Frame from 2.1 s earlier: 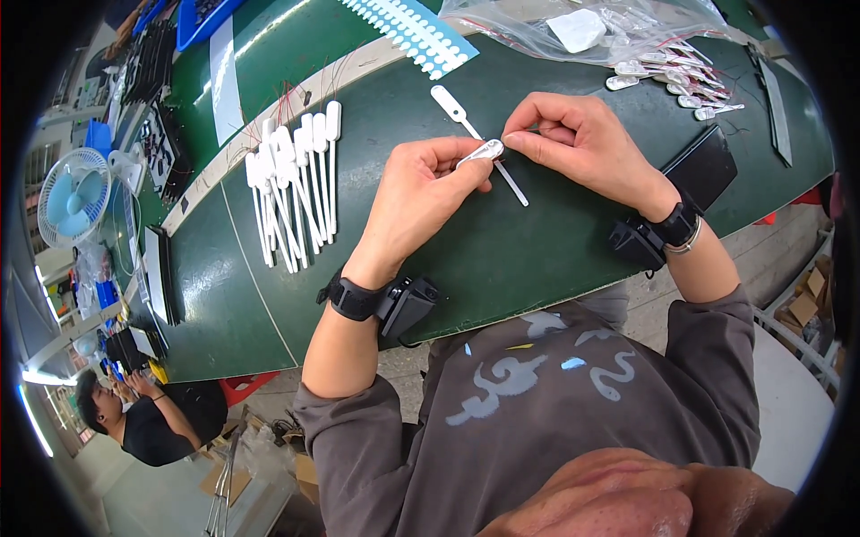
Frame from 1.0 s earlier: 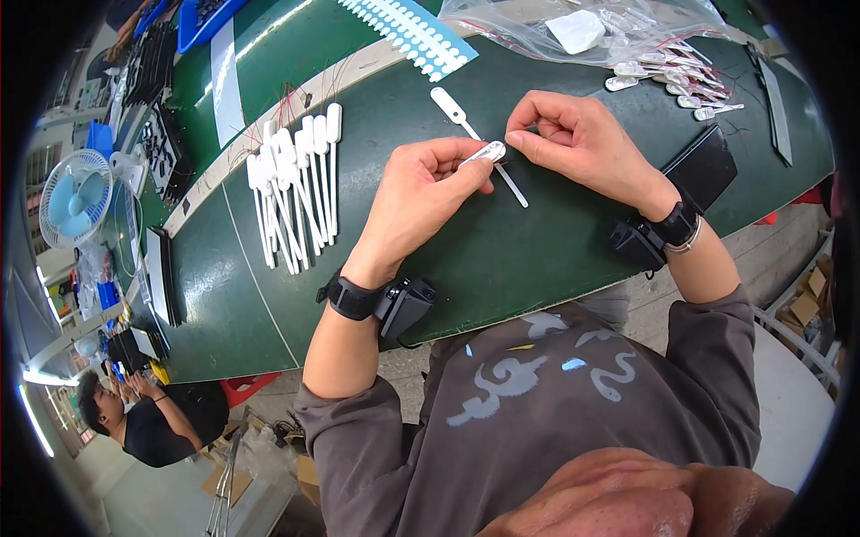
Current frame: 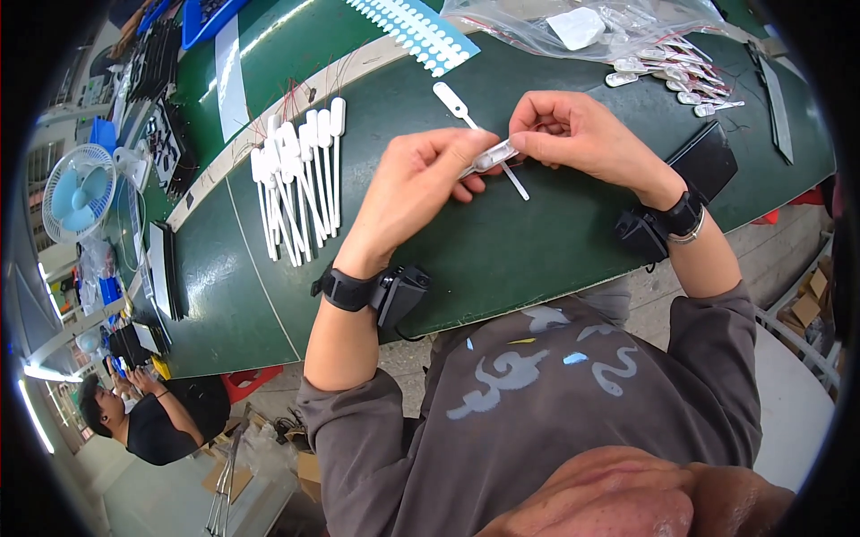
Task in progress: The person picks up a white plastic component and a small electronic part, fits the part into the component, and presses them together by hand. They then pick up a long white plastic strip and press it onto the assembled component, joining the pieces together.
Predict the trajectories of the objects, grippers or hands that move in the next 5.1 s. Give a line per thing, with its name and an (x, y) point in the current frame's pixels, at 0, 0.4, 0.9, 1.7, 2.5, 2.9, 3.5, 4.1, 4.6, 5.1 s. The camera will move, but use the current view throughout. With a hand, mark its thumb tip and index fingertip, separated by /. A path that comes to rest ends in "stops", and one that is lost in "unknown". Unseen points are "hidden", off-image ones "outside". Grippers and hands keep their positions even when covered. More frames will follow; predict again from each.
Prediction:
white plastic stick housing with wired electronic part: (492, 157) (508, 94) (514, 80) (507, 102) (501, 127) (500, 133) (499, 141) (498, 143) (498, 143) (488, 135)
left hand: (489, 146)/(496, 153) (417, 110)/(402, 89) (440, 126)/(439, 112) (414, 112)/(418, 92) (473, 143)/(476, 128) (477, 151)/(473, 136) (475, 153)/(472, 150) (476, 152)/(472, 154) (478, 153)/(473, 155) (466, 148)/(463, 150)
right hand: (515, 143)/(520, 146) (538, 85)/(539, 100) (545, 69)/(541, 84) (536, 90)/(537, 102) (529, 112)/(532, 124) (528, 119)/(532, 128) (521, 125)/(530, 135) (517, 127)/(528, 137) (518, 127)/(529, 137) (517, 132)/(503, 115)

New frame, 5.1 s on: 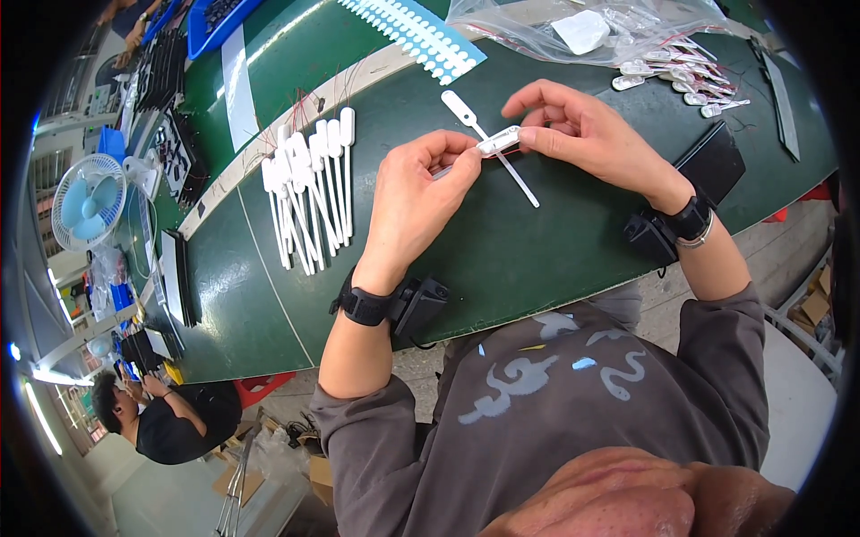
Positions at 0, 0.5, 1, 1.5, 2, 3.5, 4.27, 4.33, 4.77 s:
left hand: (474, 156)/(472, 158) (471, 153)/(471, 157) (474, 154)/(474, 157) (477, 152)/(476, 157) (479, 153)/(479, 157) (473, 143)/(483, 138) (478, 150)/(481, 148) stops
right hand: (524, 139)/(511, 122) (530, 151)/(516, 136) (526, 147)/(518, 135) (527, 145)/(520, 135) (525, 140)/(525, 133) (530, 124)/(520, 119) (525, 130)/(519, 114) (524, 131)/(516, 114) (522, 133)/(513, 117)

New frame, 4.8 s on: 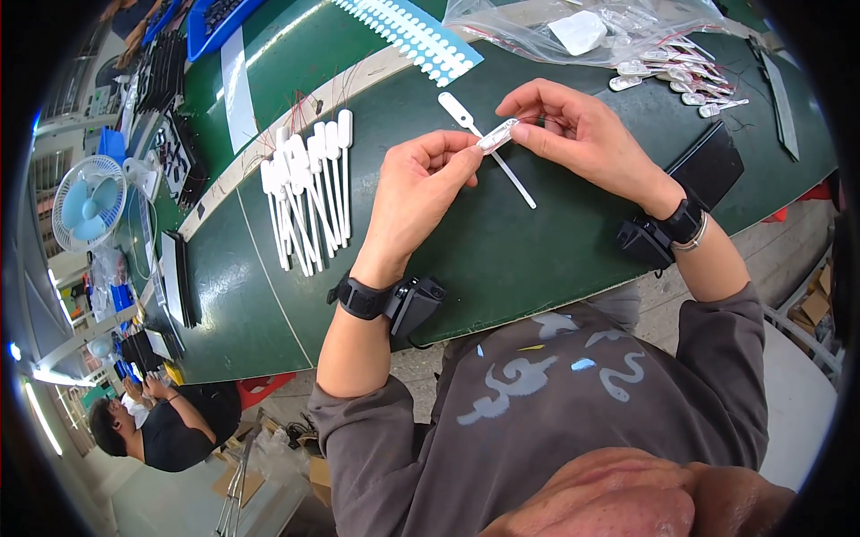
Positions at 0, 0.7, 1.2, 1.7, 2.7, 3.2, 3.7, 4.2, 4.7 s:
white plastic stick housing with wired electronic part: (493, 138) (495, 135) (497, 140) (502, 143) (506, 149) (508, 142) (504, 144) (510, 145) (500, 146)
left hand: (479, 151)/(482, 149) (477, 149)/(481, 146) (481, 155)/(484, 158) (495, 154)/(497, 148) (495, 164)/(491, 154) (492, 162)/(484, 143) (501, 156)/(489, 149) (507, 152)/(510, 155) (500, 153)/(505, 158)
right hand: (519, 134)/(510, 117) (522, 123)/(522, 121) (523, 133)/(530, 142) (523, 135)/(534, 144) (528, 147)/(540, 152) (535, 138)/(548, 146) (534, 139)/(545, 145) (531, 144)/(541, 149) (522, 142)/(531, 140)

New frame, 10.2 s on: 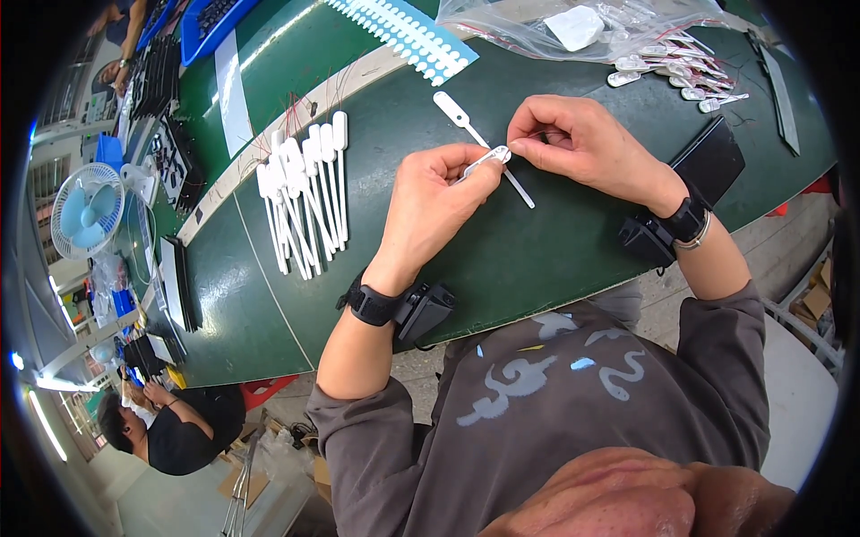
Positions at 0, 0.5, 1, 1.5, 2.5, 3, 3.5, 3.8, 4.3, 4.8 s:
right hand: (521, 148)/(526, 143) (519, 150)/(517, 153) (520, 161)/(519, 160) (519, 161)/(521, 163) (524, 139)/(528, 147) stops

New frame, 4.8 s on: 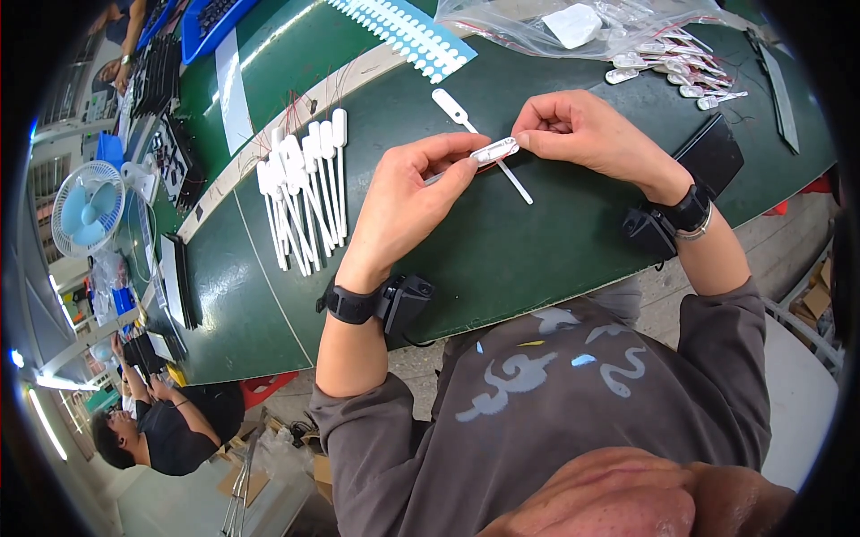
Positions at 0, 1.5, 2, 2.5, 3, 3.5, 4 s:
white plastic stick housing with wired electronic part: (490, 152) (485, 162) (485, 142) (486, 135) (497, 132) (487, 128) (507, 145)
long white plastic cover strip: (472, 128) (472, 128) (466, 132) (420, 38) (477, 131) (473, 143) (504, 153)
left hand: (471, 167)/(482, 150) (484, 166)/(479, 143) (437, 109)/(398, 121) (416, 61)/(402, 37) (467, 150)/(468, 114) (468, 164)/(474, 131) (480, 165)/(498, 135)
right hand: (520, 142)/(527, 150) (516, 158)/(522, 160) (519, 129)/(524, 139) (518, 125)/(526, 135) (518, 126)/(524, 138) (517, 123)/(521, 135) (518, 140)/(524, 152)

